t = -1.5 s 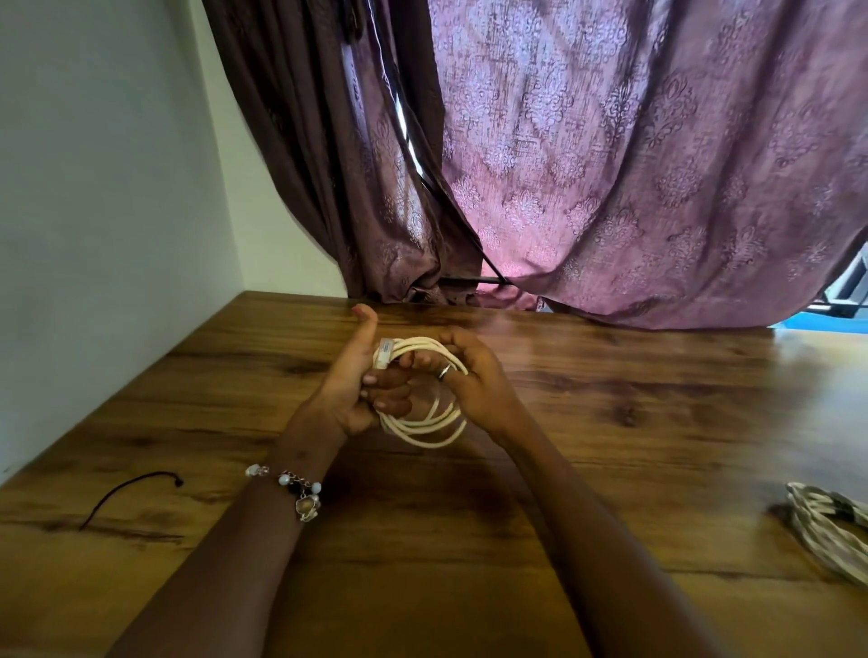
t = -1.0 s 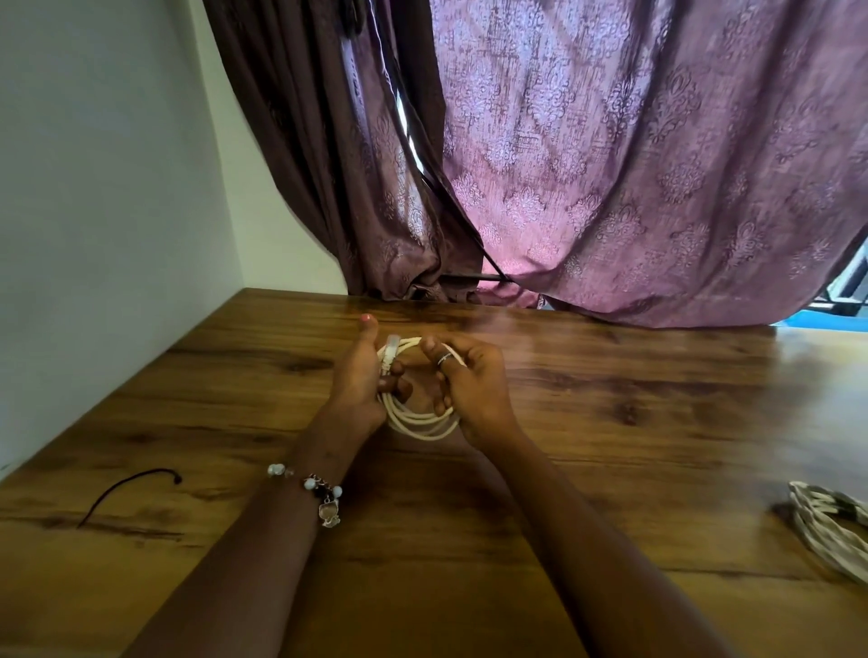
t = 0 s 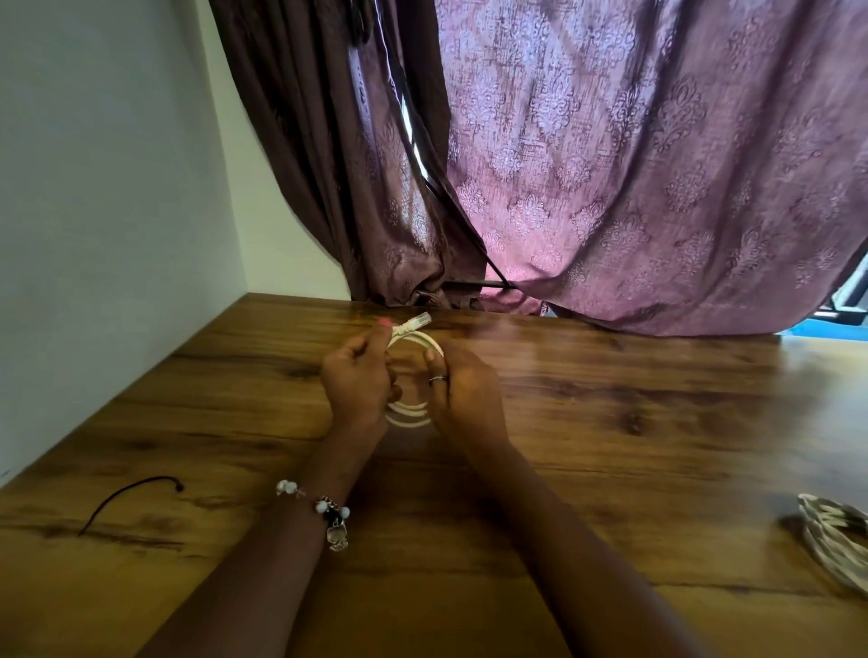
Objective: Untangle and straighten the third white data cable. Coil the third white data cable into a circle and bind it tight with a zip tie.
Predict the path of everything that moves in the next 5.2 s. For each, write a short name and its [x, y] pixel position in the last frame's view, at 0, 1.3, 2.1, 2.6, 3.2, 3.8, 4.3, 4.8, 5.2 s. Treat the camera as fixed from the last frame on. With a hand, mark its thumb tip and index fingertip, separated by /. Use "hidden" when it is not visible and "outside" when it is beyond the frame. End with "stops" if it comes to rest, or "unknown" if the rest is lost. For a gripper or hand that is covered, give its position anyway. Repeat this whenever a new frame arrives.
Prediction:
coiled white data cable: [411, 377] [434, 392] [434, 385] [425, 393] [431, 390] [394, 429] [350, 450] [390, 421] [433, 377]
black zip tie: [128, 487] [128, 487] [128, 487] [128, 487] [128, 487] [128, 487] [142, 489] [287, 404] [431, 391]
left hand: [387, 321]/[397, 341] [408, 336]/[397, 359] [422, 332]/[427, 336] [415, 335]/[424, 342] [419, 334]/[419, 343] [379, 372]/[381, 382] [161, 483]/[169, 465] [299, 399]/[294, 413] [428, 365]/[409, 384]
right hand: [435, 354]/[431, 336] [441, 345]/[450, 339] [457, 342]/[450, 327] [443, 371]/[428, 330] [447, 346]/[428, 348] [405, 367]/[407, 385] [361, 382]/[360, 406] [404, 359]/[403, 385] [443, 325]/[436, 340]

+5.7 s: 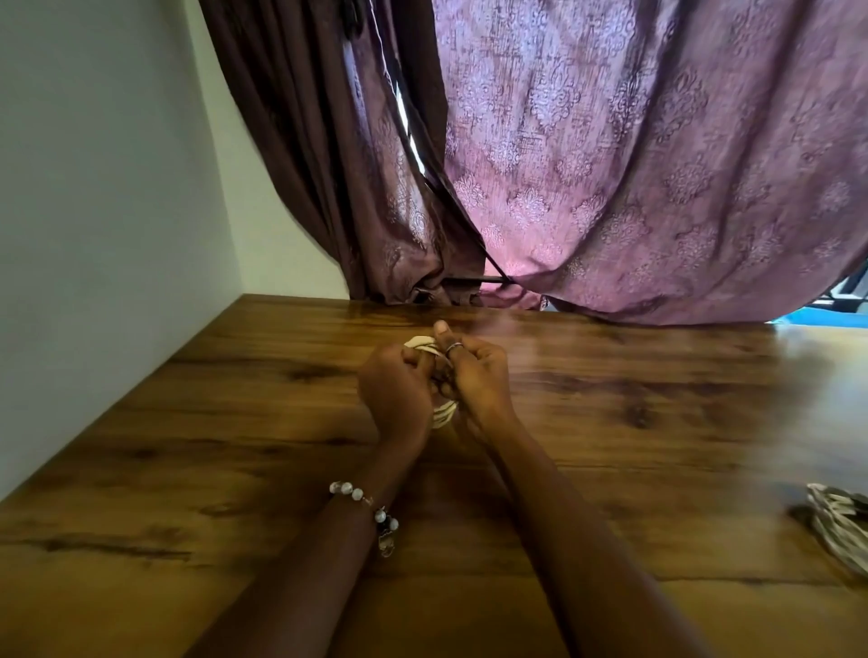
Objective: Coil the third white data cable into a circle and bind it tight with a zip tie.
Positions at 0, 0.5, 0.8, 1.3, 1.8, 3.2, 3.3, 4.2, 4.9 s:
coiled white data cable: [435, 383] [444, 382] [451, 386] [445, 394] [444, 397] [443, 406] [447, 407] [461, 409] [463, 404]
black zip tie: [442, 380] [446, 370] [460, 341] [438, 332] [439, 338] [444, 347] [446, 347] [438, 371] [455, 359]
left hand: [424, 354]/[417, 357] [429, 351]/[413, 342] [442, 360]/[448, 347] [435, 331]/[437, 337] [440, 346]/[432, 333] [441, 353]/[407, 330] [442, 352]/[407, 329] [424, 334]/[424, 342] [401, 317]/[405, 322]
right hand: [438, 325]/[431, 349] [445, 333]/[442, 351] [455, 345]/[446, 335] [449, 343]/[454, 330] [450, 342]/[458, 331] [441, 349]/[449, 333] [442, 351]/[448, 329] [440, 366]/[449, 329] [454, 349]/[446, 348]

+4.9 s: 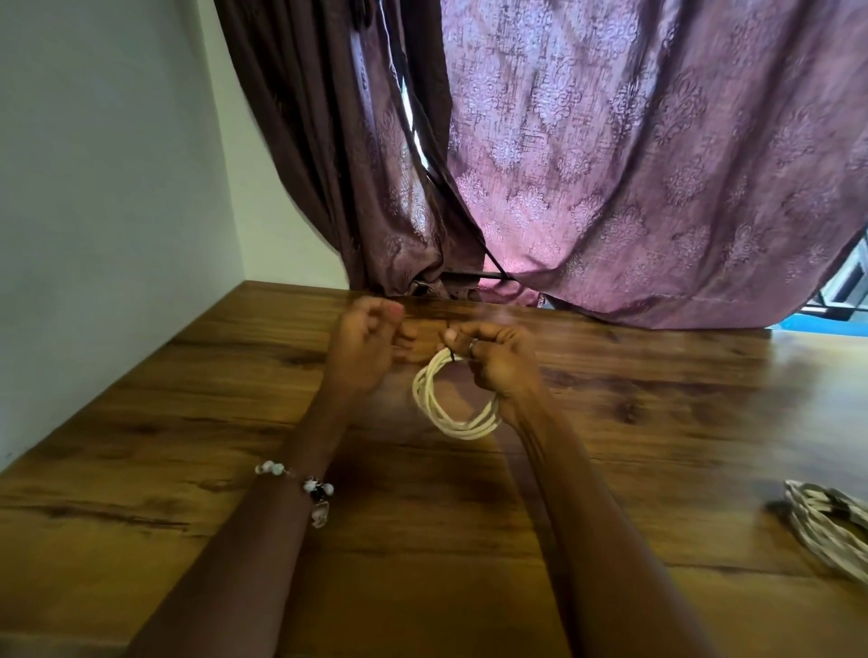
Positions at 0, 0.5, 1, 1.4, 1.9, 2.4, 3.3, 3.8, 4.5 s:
coiled white data cable: [456, 393] [459, 386] [454, 388] [459, 384] [461, 388] [454, 391] [456, 379] [458, 377] [421, 327]
black zip tie: [449, 349] [448, 314] [455, 319] [468, 317] [469, 320] [452, 330] [467, 319] [469, 319] [453, 327]
left hand: [398, 307]/[402, 311] [455, 340]/[448, 335] [458, 343]/[454, 332] [457, 331]/[460, 327] [456, 338]/[460, 342] [451, 327]/[449, 341] [461, 329]/[471, 338] [460, 328]/[465, 325] [454, 331]/[438, 279]
right hand: [449, 339]/[441, 338] [448, 326]/[448, 314] [457, 323]/[455, 312] [469, 320]/[464, 315] [471, 322]/[464, 315] [456, 331]/[444, 316] [466, 320]/[466, 311] [468, 321]/[468, 311] [464, 330]/[467, 310]

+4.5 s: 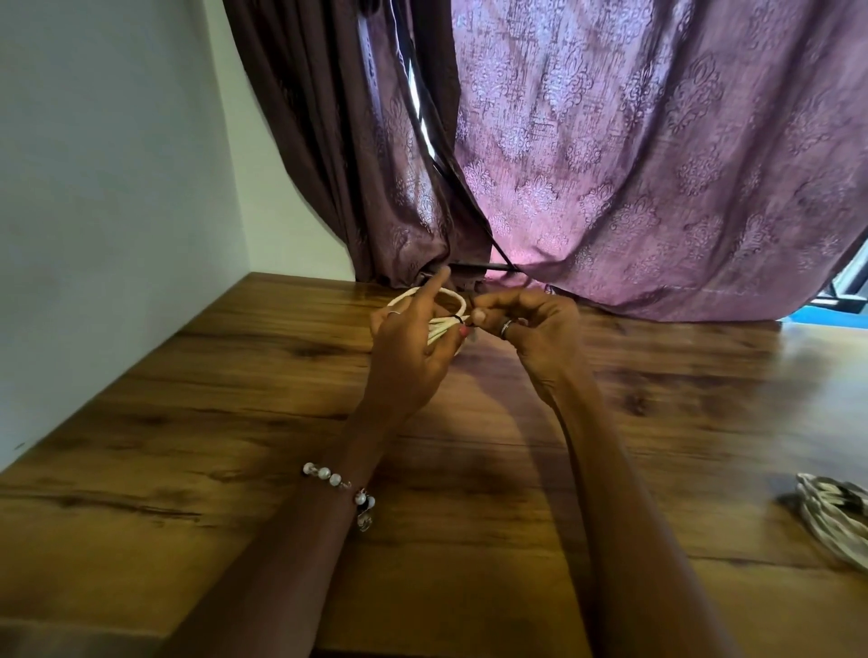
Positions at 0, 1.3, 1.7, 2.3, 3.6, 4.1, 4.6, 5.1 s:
coiled white data cable: [431, 319] [432, 312] [432, 312] [431, 313] [437, 329] [434, 336] [449, 377] [449, 393]
black zip tie: [464, 319] [467, 338] [467, 339] [466, 341] [465, 362] [463, 363] [476, 346] [472, 352]
left hand: [465, 322]/[448, 270] [469, 341]/[466, 284] [468, 342]/[463, 286] [468, 343]/[464, 288] [480, 362]/[450, 274] [483, 365]/[447, 273] [472, 360]/[458, 335] [470, 367]/[463, 342]
right hand: [474, 321]/[478, 301] [476, 343]/[474, 339] [475, 350]/[467, 338] [473, 342]/[463, 324] [469, 363]/[465, 349] [466, 356]/[464, 359] [473, 321]/[471, 339] [473, 339]/[460, 344]

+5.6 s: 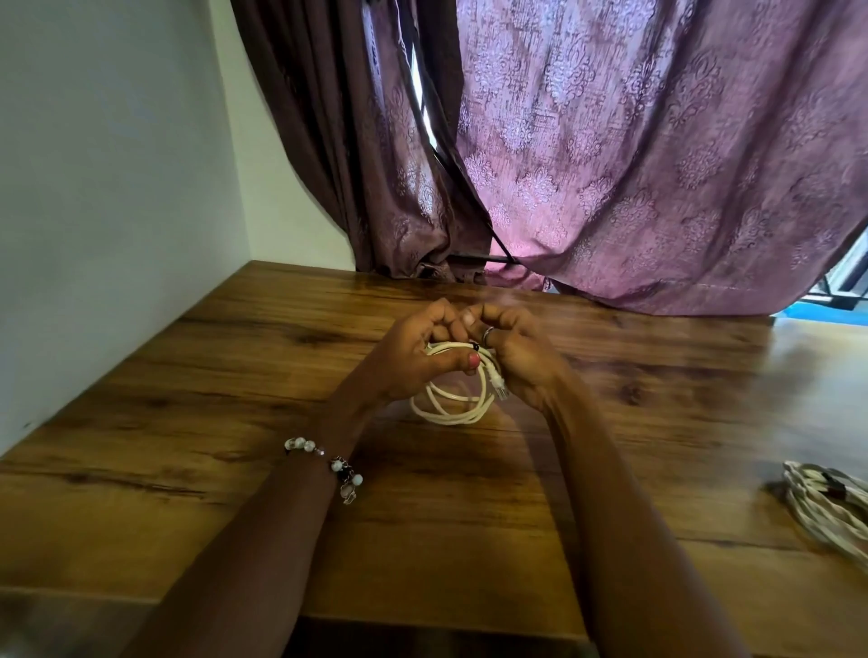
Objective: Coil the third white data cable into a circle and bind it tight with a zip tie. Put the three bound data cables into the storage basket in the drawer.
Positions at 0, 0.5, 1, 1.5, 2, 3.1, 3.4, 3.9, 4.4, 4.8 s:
coiled white data cable: [456, 383] [455, 384] [452, 358] [532, 383] [677, 455] outside outside outside outside outside
black zip tie: [475, 345] [475, 345] [442, 314] [527, 343] [667, 408] outside outside outside outside hidden
coiled white data cable: [829, 506] [829, 506] [829, 506] [829, 506] [829, 506] outside outside outside outside outside
left hand: [473, 360]/[460, 340] [471, 361]/[457, 336] [446, 323]/[424, 300] [509, 376]/[509, 367] [645, 448]/[632, 426] outside outside outside outside outside
right hand: [462, 320]/[453, 328] [472, 327]/[460, 337] [470, 338]/[468, 311] [548, 383]/[549, 361] outside outside outside outside outside outside

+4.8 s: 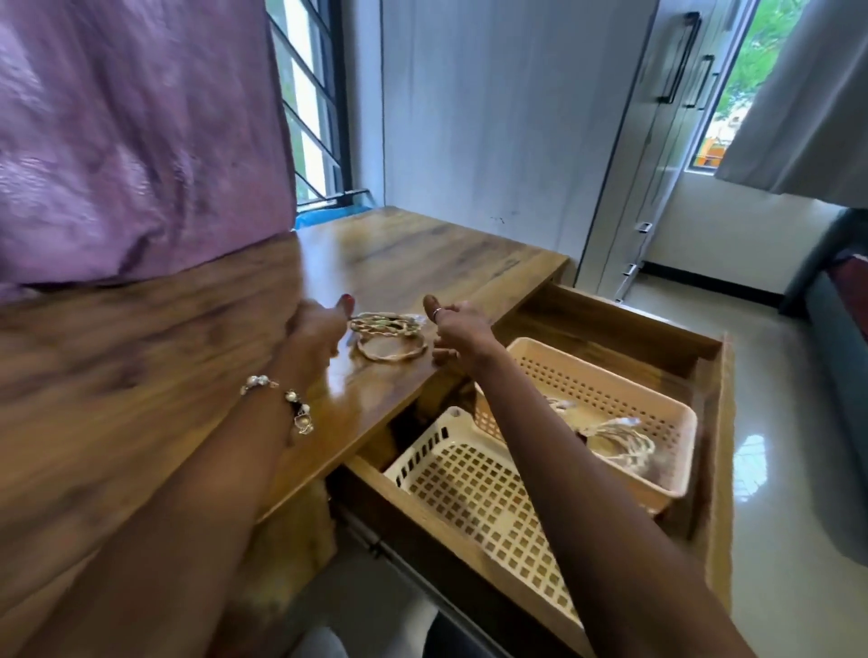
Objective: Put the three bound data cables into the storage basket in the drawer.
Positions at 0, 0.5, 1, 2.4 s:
coiled off-white data cable: [388, 335] [437, 357] [505, 504] [390, 440]
wooden drawer: [556, 461] [556, 461] [556, 461] [477, 422]
left hand: [350, 295]/[337, 322] [411, 327]/[405, 345] [482, 482]/[468, 474] [398, 387]/[376, 379]
right hand: [423, 302]/[429, 319] [464, 334]/[466, 337] [538, 494]/[541, 494] [517, 373]/[524, 384]

